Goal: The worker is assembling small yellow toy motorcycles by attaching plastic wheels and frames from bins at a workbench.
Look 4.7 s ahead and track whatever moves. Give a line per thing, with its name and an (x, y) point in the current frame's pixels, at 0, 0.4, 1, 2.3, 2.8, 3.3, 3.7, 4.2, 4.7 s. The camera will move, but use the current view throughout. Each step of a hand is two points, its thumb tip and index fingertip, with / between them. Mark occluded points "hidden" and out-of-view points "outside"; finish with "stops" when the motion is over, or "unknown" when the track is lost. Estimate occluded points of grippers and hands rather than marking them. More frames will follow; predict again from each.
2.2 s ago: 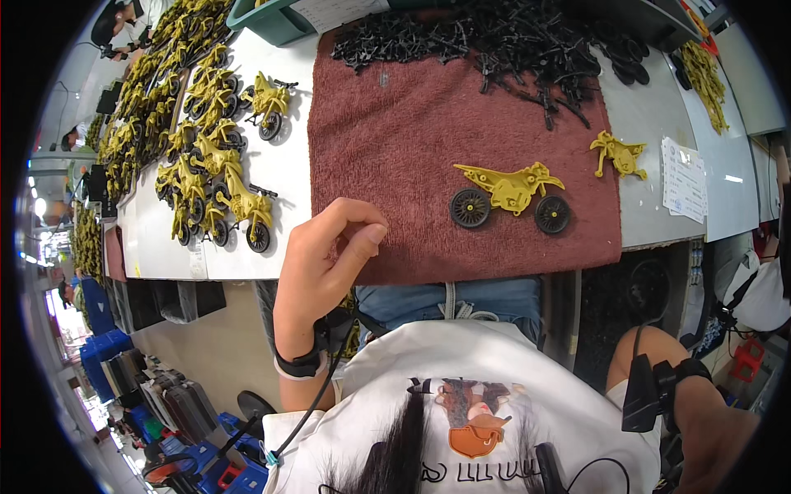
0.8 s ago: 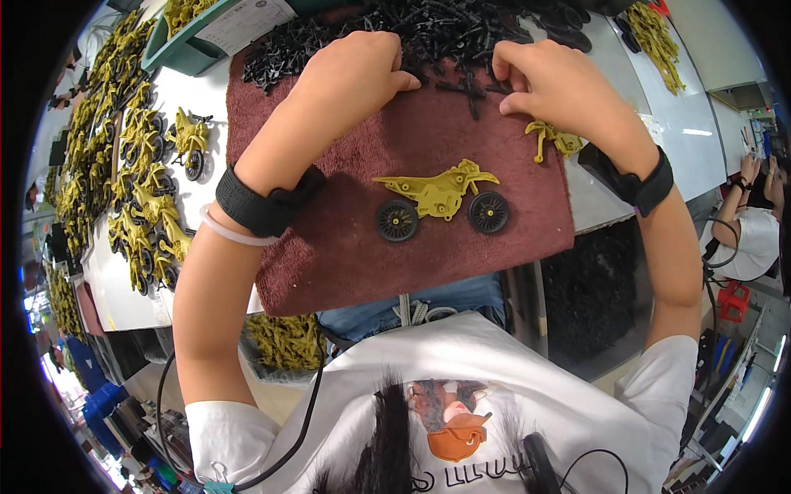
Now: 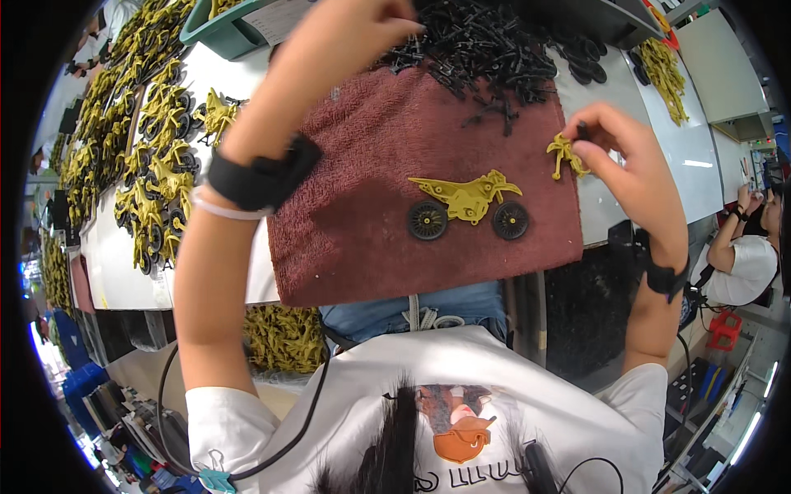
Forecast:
yellow toy motorcycle with black wheels: (467, 199) (469, 197) (423, 205) (415, 209) (414, 210) (417, 205) (414, 208) stops
black toy handlebar: (582, 130) (528, 193) (481, 204) (481, 179) (441, 172) (433, 177) stops
yellow motorcycle frame half: (569, 153) (569, 153) (569, 153) (569, 153) (572, 153) (576, 154) (578, 154) (430, 217) (417, 210)
left hand: (410, 26)/(403, 23) (365, 64)/(344, 51) (343, 54)/(338, 44) (406, 249)/(398, 255) (412, 249)/(402, 255) (415, 254)/(408, 258) (437, 279)/(407, 278) (398, 251)/(406, 189) (383, 239)/(387, 190)
right hand: (580, 150)/(574, 138) (529, 206)/(526, 193) (485, 219)/(477, 205) (483, 200)/(472, 176) (443, 187)/(444, 173) (447, 174)/(448, 160) (568, 162)/(571, 134) (452, 264)/(440, 227) (449, 214)/(439, 194)

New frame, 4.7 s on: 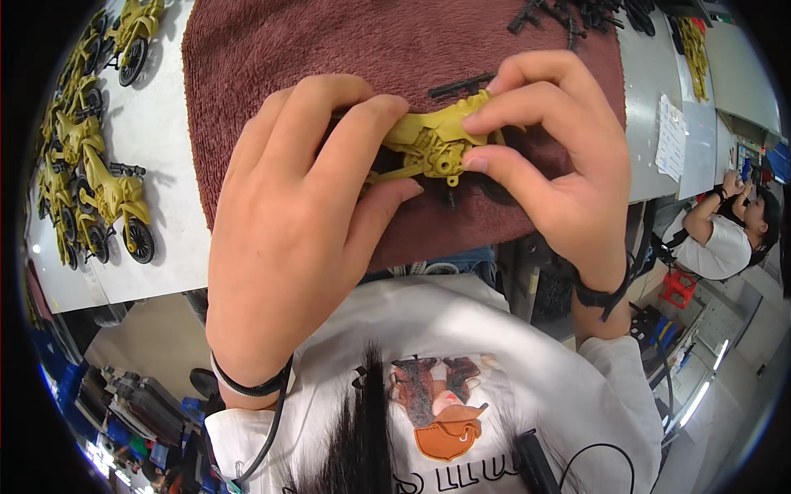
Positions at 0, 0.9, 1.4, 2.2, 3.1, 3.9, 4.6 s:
yellow toy motorcycle with black wheels: (433, 142) (435, 258) (503, 213) (507, 315) (501, 351) (491, 353) (499, 302)
black toy handlebar: (462, 84) (544, 246) hidden hidden hidden hidden hidden
small black toy kickstand: hidden hidden (402, 247) (418, 335) (433, 374) (422, 343) (426, 333)
yellow motorcycle frame half: (433, 140) (431, 267) (511, 228) (518, 324) (512, 357) (491, 358) (503, 290)
left hand: (377, 186)/(392, 106) (428, 303)/(368, 208) (436, 274)/(411, 198) (450, 348)/(391, 264) (428, 335)/(449, 347) (436, 348)/(396, 359) (457, 339)/(407, 280)
right hand: (484, 150)/(481, 121) (485, 321)/(505, 201) (486, 259)/(496, 150) (453, 328)/(471, 275) (430, 358)/(464, 336) (464, 344)/(472, 335) (445, 356)/(449, 261)

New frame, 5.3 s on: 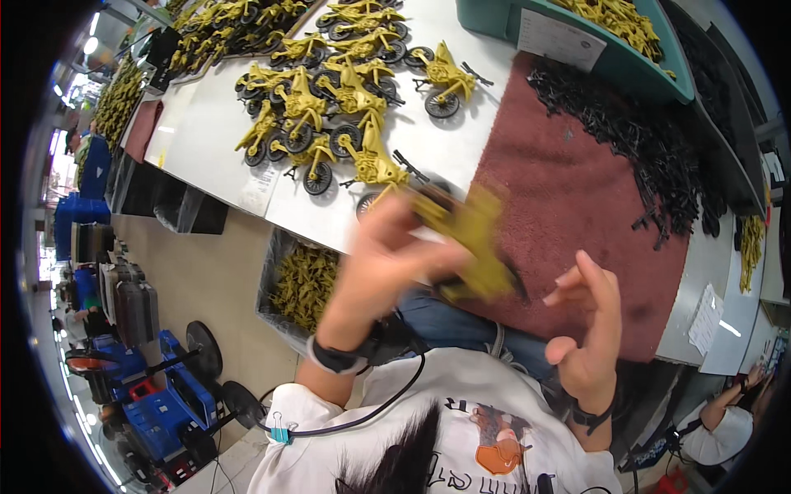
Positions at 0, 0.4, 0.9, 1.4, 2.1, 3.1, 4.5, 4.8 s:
yellow toy motorcycle with black wheels: (470, 241) (339, 125) (348, 133) stops
yellow motorcycle frame half: (470, 241) (340, 125) (336, 132) stops
yellow motorcycle frame half: hidden hidden hidden hidden hidden (539, 285) (524, 269) (524, 269)
left hand: (442, 246)/(434, 195) (351, 122)/(327, 104) (374, 132)/(376, 94) outside (654, 335)/(660, 242) (503, 217)/(519, 200) outside (600, 21)/outside
right hand: (537, 359)/(580, 252) (555, 317)/(570, 272) (619, 318)/(629, 296) (654, 324)/(659, 310) (599, 317)/(625, 294) (558, 305)/(564, 292) (627, 309)/(634, 301) (637, 317)/(644, 308)

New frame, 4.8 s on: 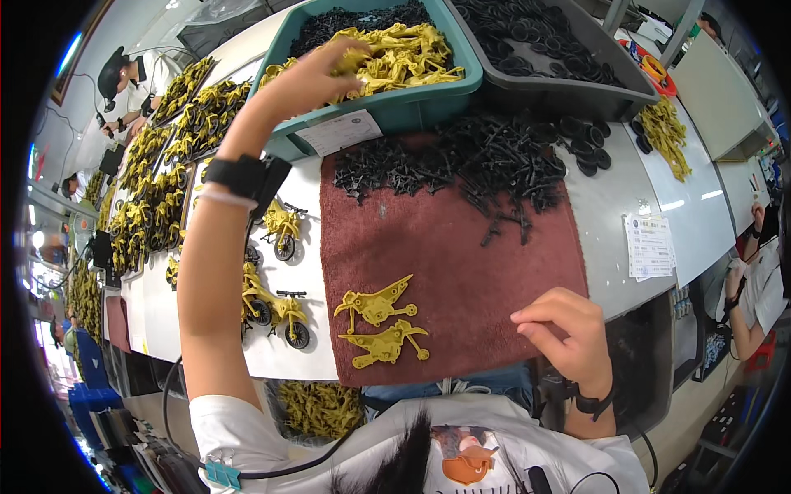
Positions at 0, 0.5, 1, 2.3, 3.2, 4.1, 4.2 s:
yellow motorcycle frame half: hidden (492, 311) (496, 294) (455, 294) stops
yellow motorcycle frame half: hidden hidden (382, 355) (418, 354) (534, 268) stops
left hand: (363, 89)/(369, 48) (512, 400)/(552, 338) (405, 377)/(386, 329) (437, 373)/(409, 305) (447, 357)/(447, 303) (370, 361)/(372, 360) (370, 363)/(372, 362)
right hand: (521, 327)/(522, 317) (532, 315)/(471, 295) (503, 295)/(488, 253) (454, 372)/(430, 331) (560, 271)/(553, 251) (376, 69)/(358, 65) (385, 63)/(368, 57)

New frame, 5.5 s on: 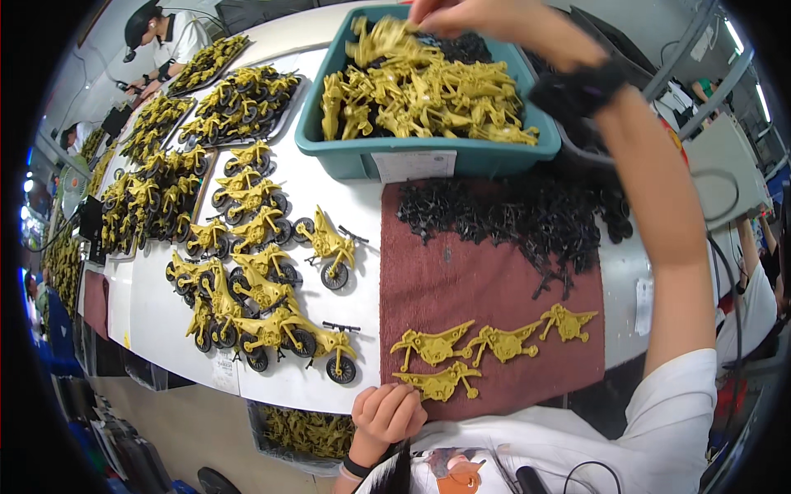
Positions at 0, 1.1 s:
yellow motorcycle frame half: (388, 40) (525, 369)
right hand: (413, 37)/(409, 29) (549, 384)/(555, 367)

